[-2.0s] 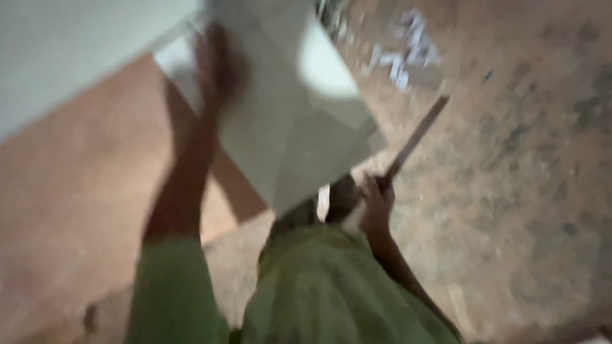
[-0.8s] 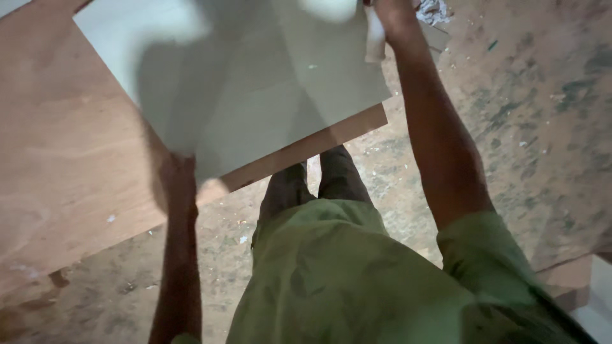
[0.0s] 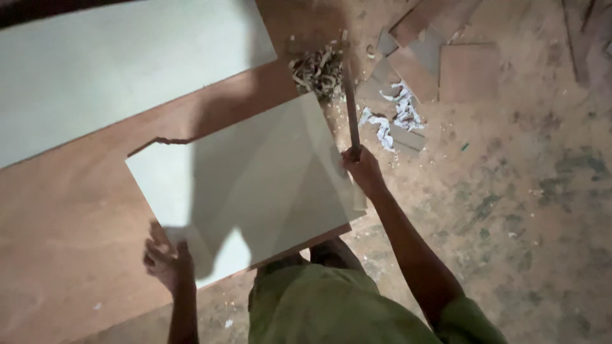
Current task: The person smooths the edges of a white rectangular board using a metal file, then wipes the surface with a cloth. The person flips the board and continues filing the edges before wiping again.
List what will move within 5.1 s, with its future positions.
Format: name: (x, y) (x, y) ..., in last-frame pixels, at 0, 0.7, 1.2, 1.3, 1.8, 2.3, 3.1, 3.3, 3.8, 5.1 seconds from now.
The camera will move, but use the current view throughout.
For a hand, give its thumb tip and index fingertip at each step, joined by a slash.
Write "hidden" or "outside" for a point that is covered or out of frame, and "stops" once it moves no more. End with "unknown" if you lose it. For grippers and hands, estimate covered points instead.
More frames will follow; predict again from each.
white rectangular board: (247, 186) (236, 171) (231, 164) (232, 160) (233, 156) (233, 156) (236, 152) (238, 151) (243, 156) (248, 166)
metal file with pale handle: (353, 129) (339, 108) (333, 124) (338, 126) (338, 126) (328, 114) (313, 85) (329, 98) (330, 111) (343, 153)
left hand: (185, 238)/(154, 229) (313, 125)/(309, 104) (316, 127)/(313, 102) (315, 126)/(313, 101) (318, 129)/(317, 105) (318, 128)/(315, 106) (315, 125)/(311, 102) stops
right hand: (345, 163)/(351, 157) (348, 149)/(353, 128) (348, 149)/(346, 138) (350, 149)/(349, 139) (349, 146)/(350, 141) (336, 128)/(337, 119) (320, 99)/(320, 89) (334, 115)/(335, 102) (333, 127)/(335, 113) (352, 175)/(349, 159)

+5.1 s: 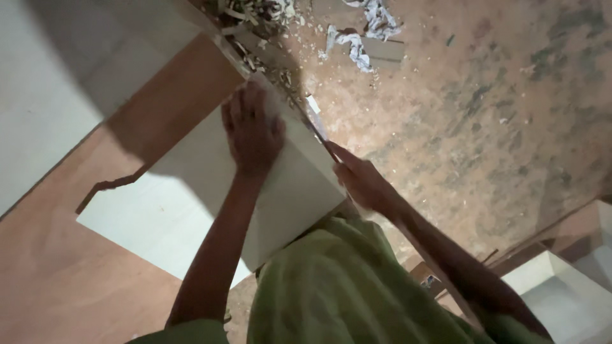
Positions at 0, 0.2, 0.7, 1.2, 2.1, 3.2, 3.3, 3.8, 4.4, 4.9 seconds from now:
white rectangular board: (218, 191) (219, 192) (225, 188) (228, 189) (232, 181) (220, 184) (218, 181) (219, 179) (222, 188) (224, 184)
metal file with pale handle: (322, 141) (341, 176) (354, 186) (364, 201) (370, 196) (299, 112) (284, 90) (273, 72) (303, 117) (324, 151)
right hand: (340, 168)/(331, 144) (358, 200)/(347, 171) (371, 212)/(361, 185) (379, 227)/(370, 202) (381, 214)/(370, 192) (309, 144)/(300, 105) (295, 123)/(287, 84) (286, 101)/(276, 69) (316, 144)/(307, 115) (339, 171)/(329, 137)

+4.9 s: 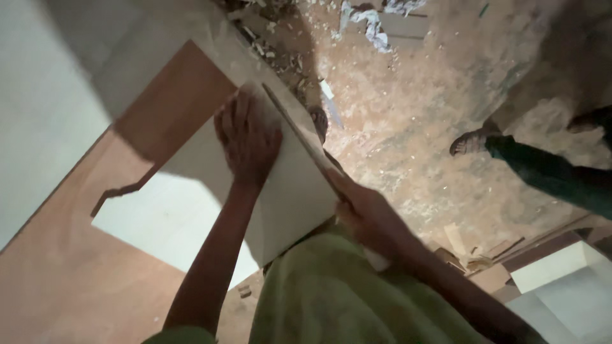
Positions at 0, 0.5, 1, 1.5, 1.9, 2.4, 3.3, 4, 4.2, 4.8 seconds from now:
metal file with pale handle: (320, 167) (328, 158) (344, 173) (344, 184) (353, 176) (367, 207) (409, 183) (439, 202) (429, 207) (408, 206)
left hand: (274, 122)/(255, 96) (274, 122)/(252, 93) (271, 117)/(251, 91) (268, 127)/(255, 100) (271, 123)/(251, 93) (273, 121)/(255, 96) (264, 114)/(239, 81) (385, 241)/(400, 215) (295, 144)/(294, 109) (406, 229)/(411, 207)
right hand: (335, 189)/(326, 152) (341, 196)/(334, 159) (360, 205)/(350, 176) (351, 203)/(341, 172) (361, 209)/(352, 175) (377, 230)/(371, 196) (409, 215)/(411, 185) (428, 232)/(442, 202) (422, 239)/(433, 209) (402, 256)/(433, 212)

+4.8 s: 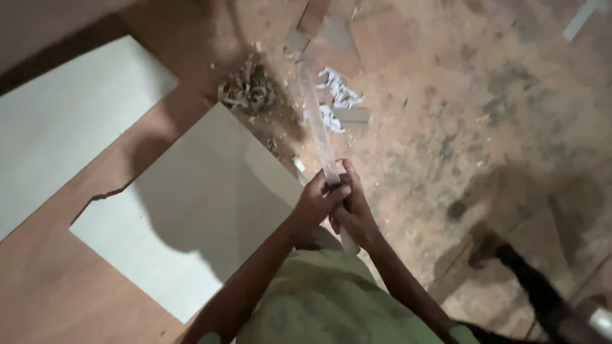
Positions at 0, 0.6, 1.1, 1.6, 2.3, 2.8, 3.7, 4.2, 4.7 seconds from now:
white rectangular board: (191, 212) (191, 212) (194, 201) (194, 211) (208, 174) (226, 190) (220, 198) (211, 191) (203, 184)
metal file with pale handle: (327, 158) (380, 206) (309, 211) (288, 175) (276, 122) (269, 123) (263, 109) (236, 100) (240, 103)
left hand: (336, 188)/(337, 171) (345, 225)/(351, 205) (164, 177)/(140, 159) (146, 195)/(120, 179) (185, 224)/(167, 221) (190, 234)/(167, 231) (211, 115)/(191, 95) (209, 106)/(190, 88) (211, 107)/(194, 88)
right hand: (334, 203)/(348, 163) (364, 246)/(383, 215) (286, 231)/(288, 227) (269, 200)/(270, 193) (267, 138)/(269, 128) (272, 156)/(276, 149) (272, 143)/(277, 119) (249, 127)/(247, 105) (249, 126)/(254, 114)

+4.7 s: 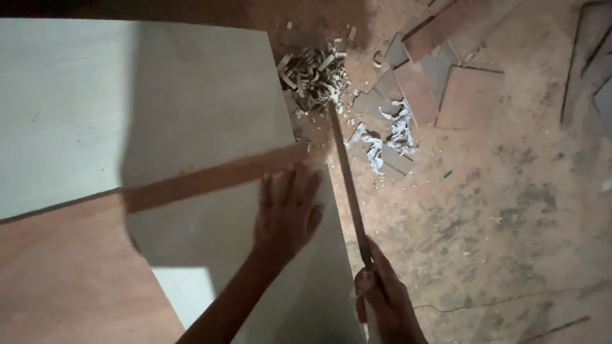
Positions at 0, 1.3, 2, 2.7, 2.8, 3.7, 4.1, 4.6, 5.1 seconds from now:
white rectangular board: (253, 277) (251, 267) (261, 283) (256, 286) (258, 297) (271, 303) (277, 303) (263, 300) (256, 298)
metal file with pale handle: (357, 220) (343, 213) (343, 204) (348, 179) (351, 217) (336, 194) (389, 231) (349, 232) (337, 208)
left hand: (320, 207)/(314, 174) (322, 204)/(319, 172) (321, 207)/(314, 171) (317, 207)/(313, 171) (316, 208)/(311, 173) (314, 209)/(311, 177) (313, 177)/(351, 160) (307, 191)/(307, 166) (309, 187)/(304, 165)
right hand: (364, 280)/(366, 245) (358, 263)/(353, 234) (359, 245)/(351, 215) (348, 212)/(345, 177) (355, 235)/(353, 198) (344, 204)/(344, 170) (389, 273)/(390, 227) (352, 261)/(348, 220) (336, 228)/(333, 198)

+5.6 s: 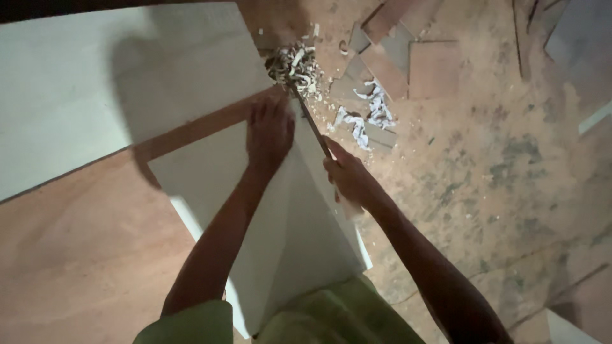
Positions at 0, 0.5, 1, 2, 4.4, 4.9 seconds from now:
white rectangular board: (260, 215) (263, 215) (265, 211) (261, 207) hidden (274, 213)
metal file with pale handle: (323, 145) (342, 184) (347, 173) (352, 197) (416, 257) (338, 166)
right hand: (327, 163)/(325, 140) (350, 199)/(347, 174) (348, 193)/(347, 167) (362, 236)/(362, 209) (414, 294)/(418, 266) (346, 186)/(342, 161)

